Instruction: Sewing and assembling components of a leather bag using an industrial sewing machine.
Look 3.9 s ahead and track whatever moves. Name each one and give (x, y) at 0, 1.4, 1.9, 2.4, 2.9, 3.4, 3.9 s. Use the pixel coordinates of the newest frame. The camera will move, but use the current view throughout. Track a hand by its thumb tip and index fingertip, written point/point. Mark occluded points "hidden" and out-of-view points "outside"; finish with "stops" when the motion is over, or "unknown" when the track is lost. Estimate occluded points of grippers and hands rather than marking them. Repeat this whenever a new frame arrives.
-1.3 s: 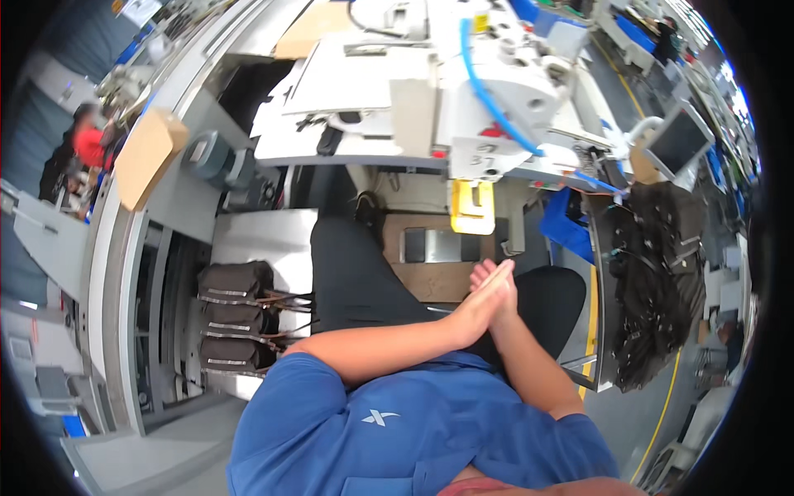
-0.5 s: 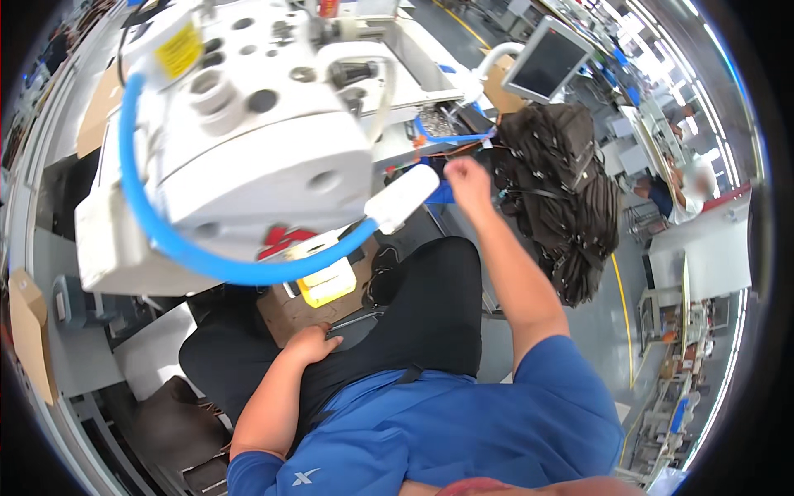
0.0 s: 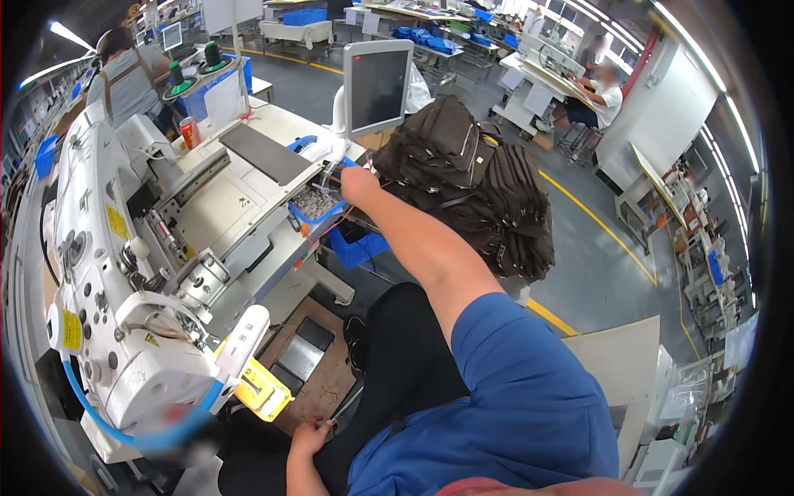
short dark leather strip: hidden (321, 417) (315, 423) (305, 448) (319, 449) (329, 449) (317, 437)
left hand: (330, 421)/(318, 418) (303, 406)/(312, 412) (310, 419)/(316, 415) (272, 452)/(296, 431) (286, 434)/(297, 450) (282, 424)/(302, 444) (325, 445)/(307, 431)
right hand: (346, 188)/(349, 184) (325, 421)/(338, 424) (328, 429)/(341, 435) (340, 460)/(341, 461) (335, 458)/(350, 464) (343, 456)/(324, 453) (329, 448)/(327, 427)

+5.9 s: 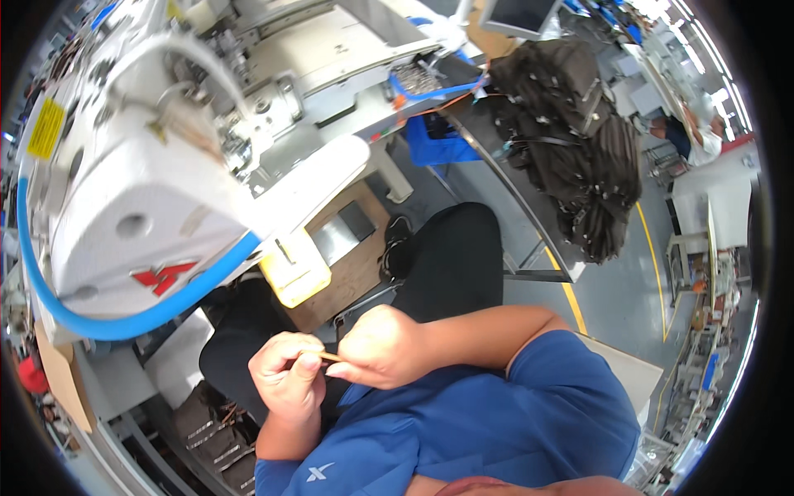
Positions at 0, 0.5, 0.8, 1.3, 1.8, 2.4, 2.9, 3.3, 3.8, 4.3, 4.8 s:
short dark leather strip: (328, 356) (322, 344) (320, 345) (332, 330) (335, 350) (346, 327) (358, 313) (349, 332) (358, 336) (347, 242) (280, 253)
small metal ring: hidden hidden hidden hidden hidden hidden (380, 280) (367, 312) (382, 300) (357, 209) hidden
left hand: (314, 358)/(314, 351) (293, 337)/(303, 341) (292, 335)/(301, 344) (324, 325)/(329, 325) (337, 329)/(344, 326) (358, 332)/(360, 327) (368, 324)/(370, 318) (368, 330)/(370, 326) (382, 336)/(366, 321) (345, 319)/(323, 305) (322, 282)/(294, 257)
right hand: (334, 377)/(361, 362) (321, 363)/(352, 353) (321, 367)/(350, 358) (343, 341)/(357, 359) (358, 292)/(367, 285) (427, 77)/(427, 74) (387, 274)/(385, 268) (379, 317)/(371, 305) (376, 309)/(372, 302) (363, 214)/(355, 210) (292, 207)/(279, 183)

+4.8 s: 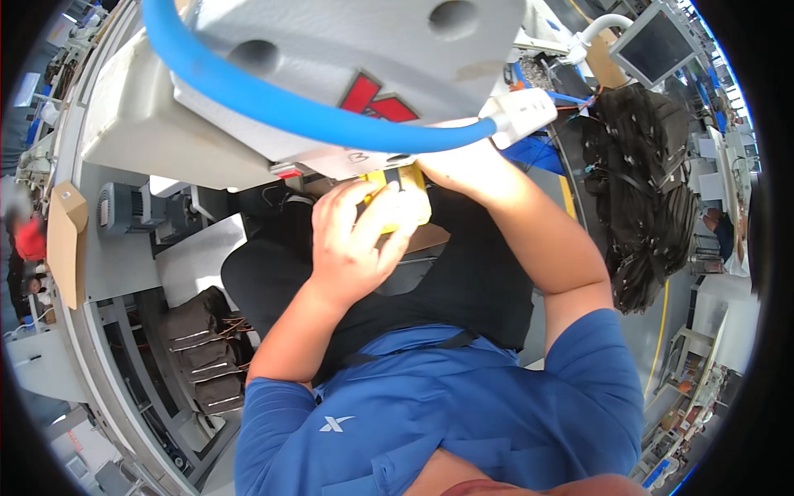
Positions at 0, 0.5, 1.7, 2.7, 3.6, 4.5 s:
short dark leather strip: (392, 177) (392, 178) (394, 143) stops
left hand: (403, 225)/(392, 189) (413, 230)/(388, 191) (368, 261)/(331, 217) (356, 253)/(328, 173) (330, 221)/(323, 202) (349, 255)/(342, 234)
right hand: (402, 141)/(396, 114) (392, 147)/(388, 140) (445, 184)/(449, 190) (423, 198)/(430, 202) (666, 155)/(664, 176) (657, 156)/(659, 170)

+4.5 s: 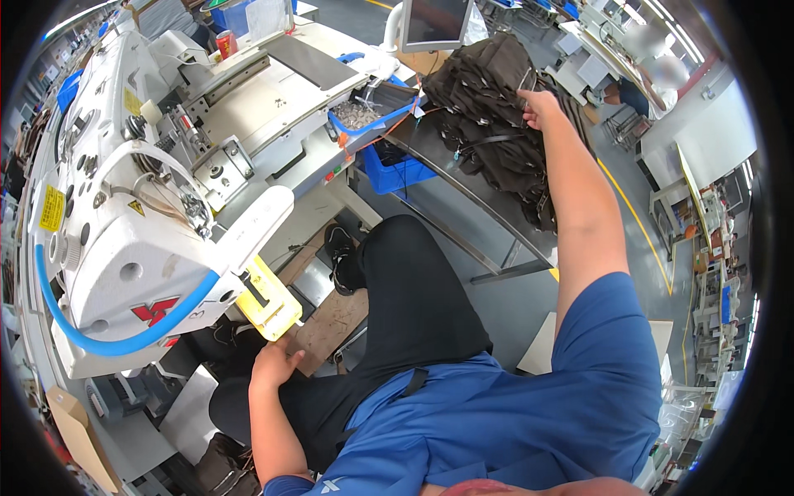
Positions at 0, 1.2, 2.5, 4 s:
dark brown leather bag: (501, 72) (363, 354) (376, 381) (335, 341)
left hand: (302, 353)/(288, 339) (411, 409)/(368, 357) (352, 396)/(351, 332) (282, 366)/(338, 329)
right hand: (517, 94)/(527, 105) (364, 314)/(358, 310) (355, 386)/(351, 376) (370, 362)/(365, 351)

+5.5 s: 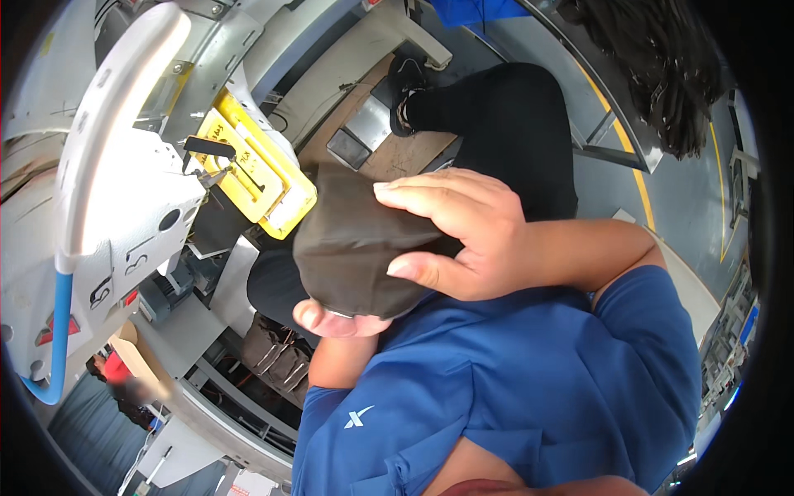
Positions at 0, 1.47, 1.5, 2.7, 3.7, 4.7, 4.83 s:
dark brown leather bag: (362, 242) (353, 231) (358, 229) (375, 214) (421, 251) (412, 267) (417, 265)
left hand: (339, 317)/(375, 195) (287, 405)/(314, 308) (286, 397)/(314, 298) (329, 270)/(384, 185) (406, 258)/(395, 245) (395, 258)/(383, 259) (394, 260)/(384, 260)
right hand: (395, 263)/(391, 200) (404, 268)/(417, 219) (408, 264)/(420, 215) (417, 188)/(424, 166) (428, 233)/(431, 209) (412, 275)/(410, 248) (417, 277)/(417, 247)

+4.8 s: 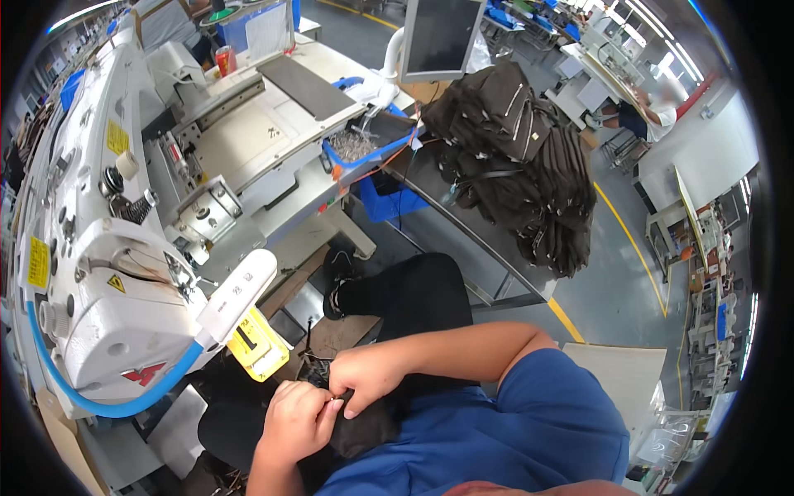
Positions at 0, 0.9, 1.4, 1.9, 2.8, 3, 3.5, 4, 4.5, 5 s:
dark brown leather bag: (354, 407) (344, 412) (344, 413) (346, 405) (337, 405) (318, 398) (289, 356) (288, 350) (286, 343) (294, 356)
left hand: (336, 404)/(328, 403) (342, 396)/(334, 390) (341, 397)/(329, 392) (331, 391)/(326, 389) (313, 409)/(299, 406) (268, 389)/(268, 396) (234, 337)/(233, 329) (228, 329)/(224, 318) (229, 343)/(229, 342) (235, 343)/(231, 331)
right hand: (355, 415)/(352, 396) (357, 416)/(356, 397) (358, 413)/(359, 398) (350, 397)/(343, 384) (336, 381)/(347, 364) (308, 351)/(327, 345) (281, 299)/(298, 303) (271, 291)/(257, 255) (277, 283)/(266, 273) (285, 293)/(272, 278)

